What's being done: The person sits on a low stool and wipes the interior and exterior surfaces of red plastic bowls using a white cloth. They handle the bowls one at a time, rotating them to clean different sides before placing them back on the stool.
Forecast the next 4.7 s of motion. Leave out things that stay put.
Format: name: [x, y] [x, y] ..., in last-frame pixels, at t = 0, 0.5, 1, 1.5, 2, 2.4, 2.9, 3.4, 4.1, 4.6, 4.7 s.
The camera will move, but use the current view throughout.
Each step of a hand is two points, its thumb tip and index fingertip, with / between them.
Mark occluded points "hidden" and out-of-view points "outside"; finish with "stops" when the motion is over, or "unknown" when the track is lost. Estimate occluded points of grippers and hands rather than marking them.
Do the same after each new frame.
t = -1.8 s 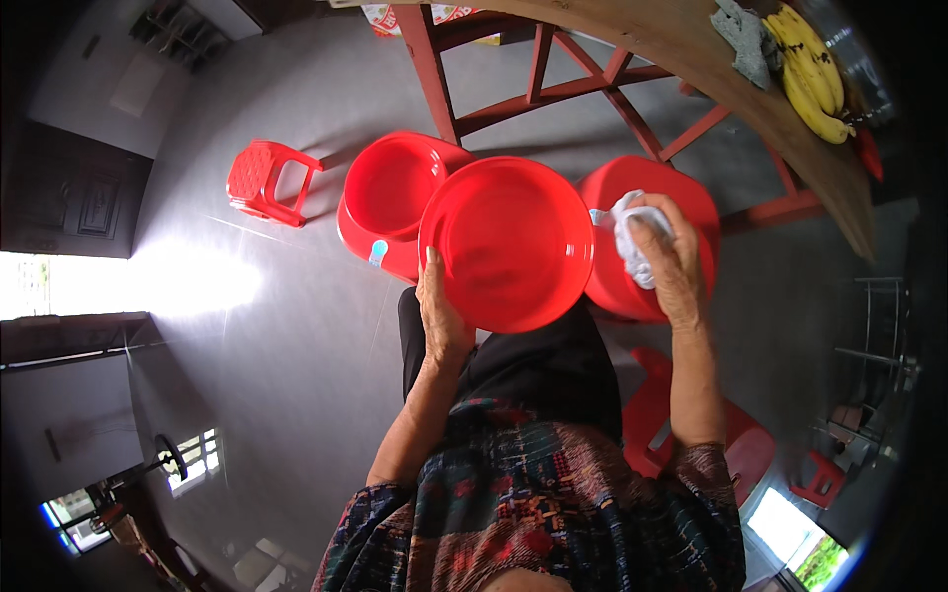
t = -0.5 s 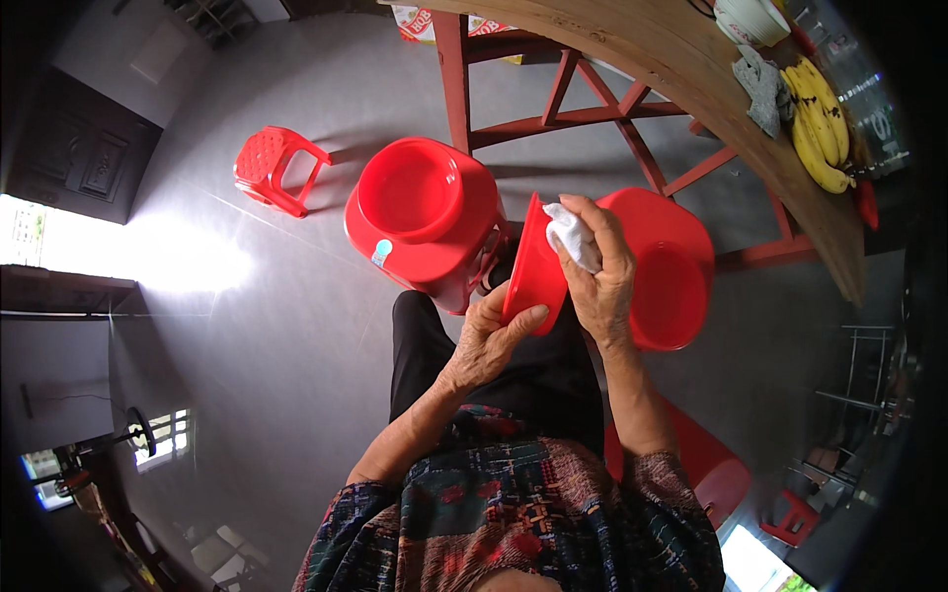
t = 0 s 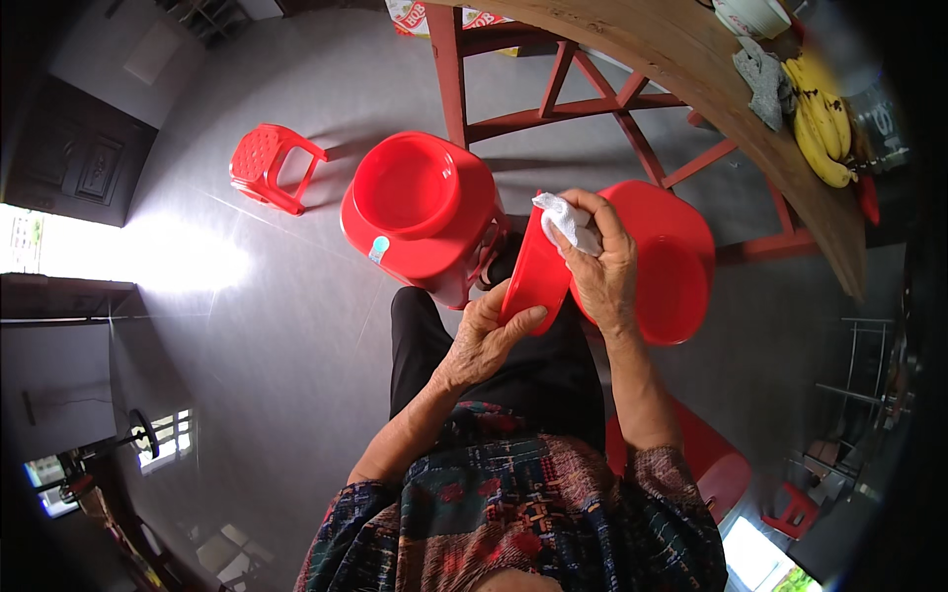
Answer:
red plastic bowl: [539, 269] [526, 263] [543, 273] [528, 268] [526, 272] [519, 250] [517, 253] [516, 262] [524, 279] [527, 262] [521, 253]
white cloth: [566, 222] [549, 248] [570, 219] [544, 245] [539, 250] [507, 278] [508, 264] [518, 269] [530, 269] [551, 232] [508, 259]
left hand: [543, 310]/[545, 288] [530, 298]/[533, 275] [540, 313]/[544, 290] [528, 311]/[531, 295] [523, 314]/[518, 288] [491, 290]/[494, 252] [504, 306]/[501, 267] [533, 321]/[526, 301] [547, 332]/[542, 277] [545, 322]/[533, 280] [538, 308]/[524, 269]
right hand: [550, 246]/[558, 203] [541, 270]/[540, 249] [552, 224]/[559, 205] [539, 247]/[539, 223] [534, 257]/[543, 232] [515, 290]/[518, 262] [516, 290]/[510, 258] [514, 276]/[512, 258] [524, 282]/[516, 266] [538, 231]/[543, 217] [506, 266]/[511, 240]

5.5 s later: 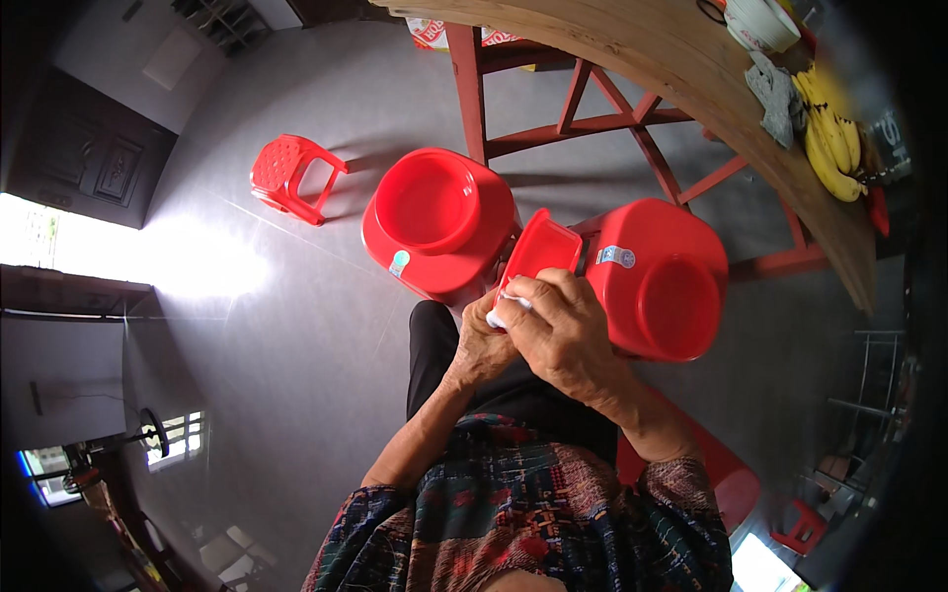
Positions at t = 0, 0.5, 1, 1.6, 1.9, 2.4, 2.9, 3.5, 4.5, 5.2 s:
red plastic bowl: [539, 266] [563, 306] [538, 285] [541, 258] [545, 287] [535, 272] [528, 283] [546, 302] [535, 285] [521, 293]
white cloth: [507, 311] [594, 268] [554, 270] [508, 305] [581, 237] [540, 253] [590, 228] [599, 244] [583, 213] [547, 237]
left hand: [549, 328]/[536, 293] [564, 375]/[559, 325] [560, 344]/[547, 309] [546, 328]/[535, 302] [550, 351]/[538, 315] [538, 329]/[523, 281] [531, 350]/[522, 305] [538, 378]/[532, 344] [537, 359]/[530, 318] [527, 358]/[517, 318]
right hand: [521, 313]/[512, 296] [586, 279]/[583, 267] [556, 268]/[556, 248] [519, 314]/[511, 299] [569, 234]/[569, 226] [544, 277]/[544, 250] [584, 239]/[580, 223] [583, 244]/[586, 237] [568, 213]/[569, 208] [550, 244]/[547, 222]

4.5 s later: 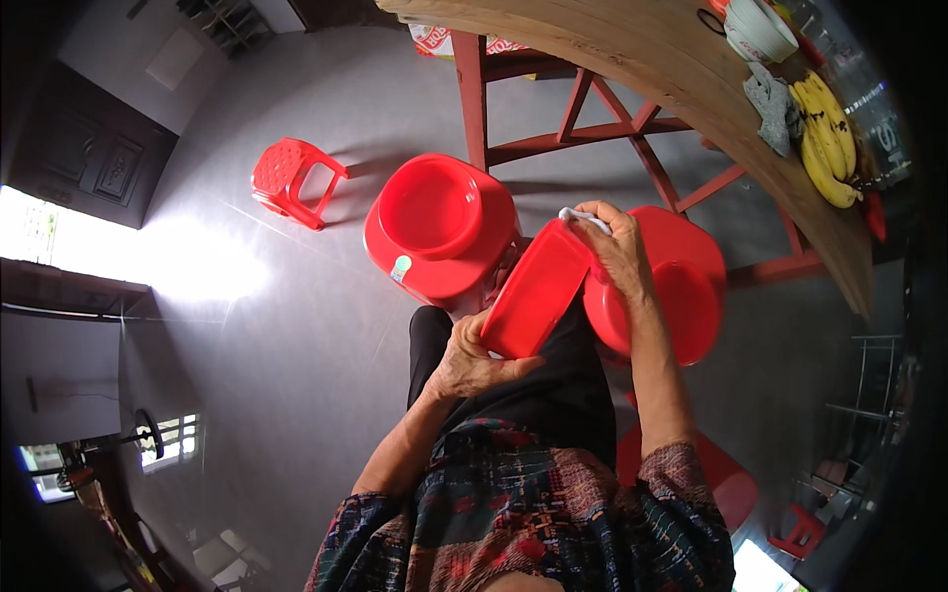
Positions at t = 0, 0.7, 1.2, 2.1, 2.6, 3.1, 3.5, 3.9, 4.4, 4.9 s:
red plastic bowl: [536, 290] [524, 298] [489, 259] [515, 299] [489, 272] [489, 271] [515, 310] [519, 285] [428, 225] [425, 205]
white cloth: [584, 221] [549, 244] [568, 268] [524, 240] [519, 302] [564, 275] [577, 270] [492, 288] [552, 324] [577, 329]
left hand: [538, 363]/[531, 322] [528, 361]/[519, 323] [460, 302]/[450, 254] [510, 334]/[508, 297] [424, 268]/[456, 249] [415, 268]/[451, 246] [439, 308]/[467, 279] [474, 277]/[496, 266] [453, 238]/[442, 233] [459, 241]/[450, 227]
right hand: [569, 221]/[570, 216] [551, 250]/[549, 229] [569, 279]/[572, 252] [522, 247]/[514, 231] [525, 323]/[523, 291] [572, 283]/[566, 251] [587, 268]/[562, 249] [507, 310]/[492, 275] [560, 335]/[556, 307] [578, 343]/[581, 316]

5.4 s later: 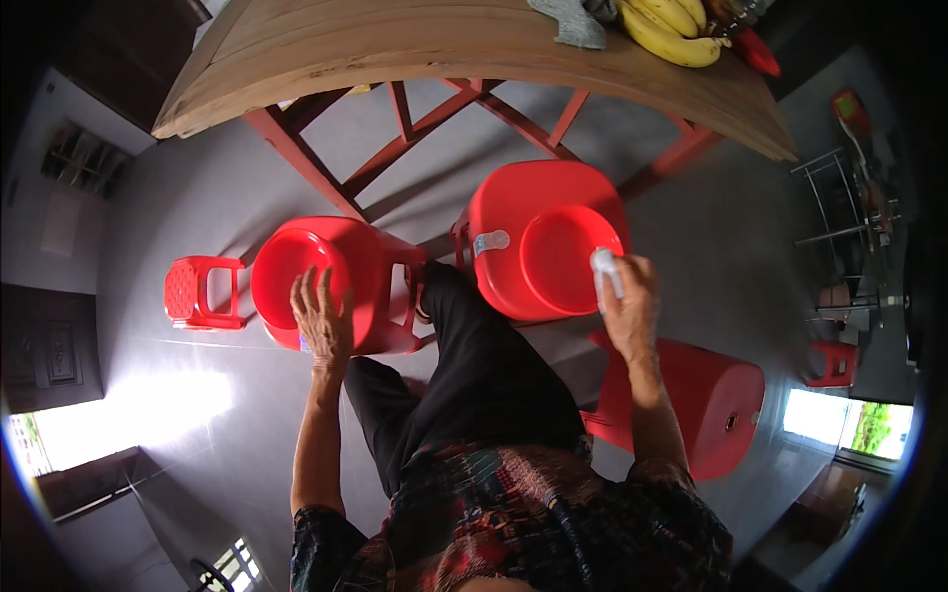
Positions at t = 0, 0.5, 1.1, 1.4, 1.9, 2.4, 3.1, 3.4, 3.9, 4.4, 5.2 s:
red plastic bowl: [570, 259] [566, 261] [556, 257] [556, 258] [559, 259] [562, 259] [505, 247] [478, 257] [444, 268] [433, 276] [409, 288]
white cloth: [606, 268] [618, 258] [608, 259] [608, 260] [614, 267] [628, 267] [633, 231] [511, 245] [455, 301] [429, 249] [391, 282]
left hand: [347, 292]/[329, 267] [519, 271]/[504, 264] [505, 256]/[492, 255] [504, 256]/[494, 255] [517, 251]/[501, 250] [510, 247]/[496, 240] [462, 285]/[435, 240] [444, 295]/[405, 253] [395, 295]/[364, 261] [392, 296]/[371, 269] [378, 315]/[353, 280]
right hand: [605, 278]/[611, 258] [608, 261]/[620, 257] [601, 265]/[609, 261] [601, 267]/[609, 261] [606, 268]/[614, 266] [620, 264]/[628, 258] [616, 228]/[633, 200] [512, 252]/[506, 242] [461, 311]/[448, 298] [451, 262]/[433, 232] [405, 301]/[380, 286]

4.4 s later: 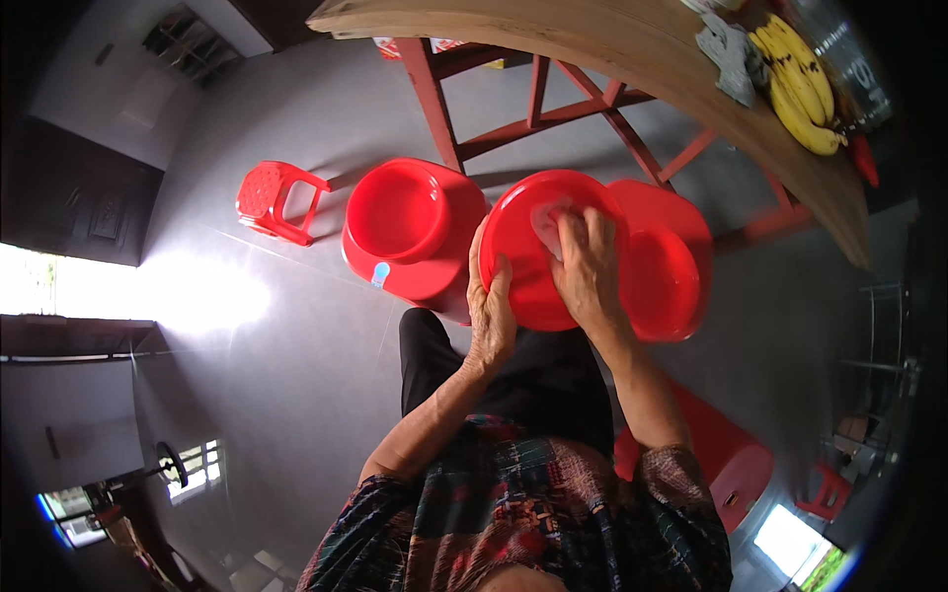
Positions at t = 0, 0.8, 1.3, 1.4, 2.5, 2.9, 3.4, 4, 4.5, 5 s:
red plastic bowl: [552, 249] [530, 252] [483, 239] [478, 238] [444, 257] [453, 250] [465, 251] [455, 243] [455, 227] [464, 265]
white cloth: [550, 225] [503, 243] [513, 213] [507, 218] [449, 303] [489, 220] [454, 291] [425, 286] [452, 291] [512, 241]
left hand: [505, 254]/[489, 224] [482, 268]/[467, 228] [453, 259]/[421, 220] [449, 259]/[417, 220] [400, 281]/[368, 251] [413, 273]/[387, 240] [415, 273]/[396, 245] [385, 271]/[411, 261] [443, 274]/[378, 238] [416, 270]/[404, 243]
right hand: [564, 245]/[560, 210] [509, 265]/[492, 242] [507, 230]/[498, 185] [500, 247]/[487, 203] [468, 323]/[452, 301] [499, 234]/[479, 208] [477, 297]/[452, 284] [441, 320]/[422, 306] [462, 306]/[449, 278] [518, 265]/[514, 252]

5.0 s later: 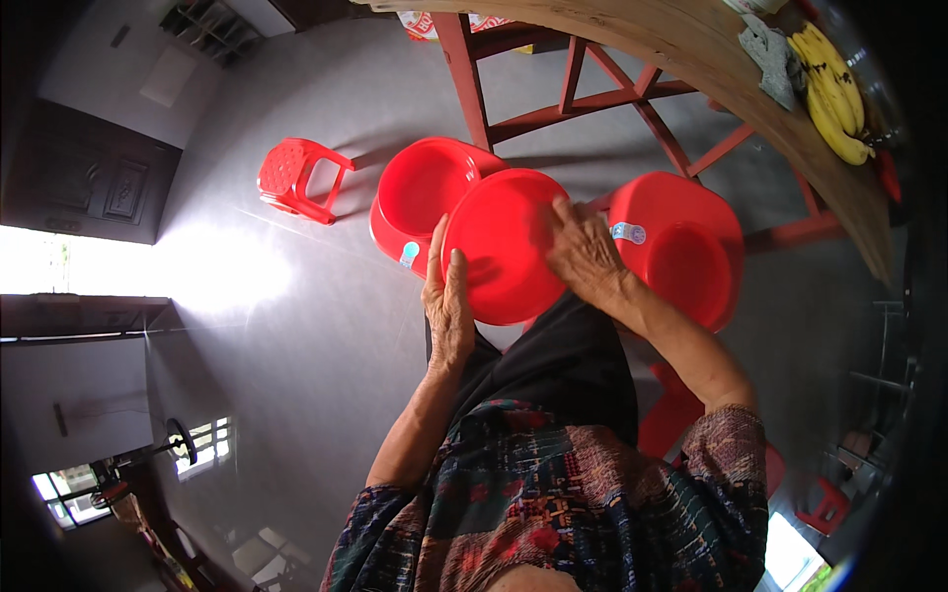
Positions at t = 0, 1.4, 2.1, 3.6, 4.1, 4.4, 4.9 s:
red plastic bowl: [507, 246] [541, 256] [528, 284] [506, 231] [493, 252] [445, 221] [478, 250]
white cloth: [552, 225] [504, 209] [511, 215] [523, 297] [528, 270] [560, 162] [464, 188]
left hand: [458, 248]/[444, 220] [486, 239]/[484, 210] [486, 244]/[491, 219] [454, 225]/[454, 204] [513, 317]/[497, 308] [482, 262]/[463, 239] [506, 307]/[499, 288]
right hand: [557, 250]/[554, 236] [501, 217]/[492, 202] [509, 221]/[496, 213] [534, 306]/[503, 289] [548, 282]/[524, 264] [548, 178]/[554, 149] [480, 195]/[471, 175]

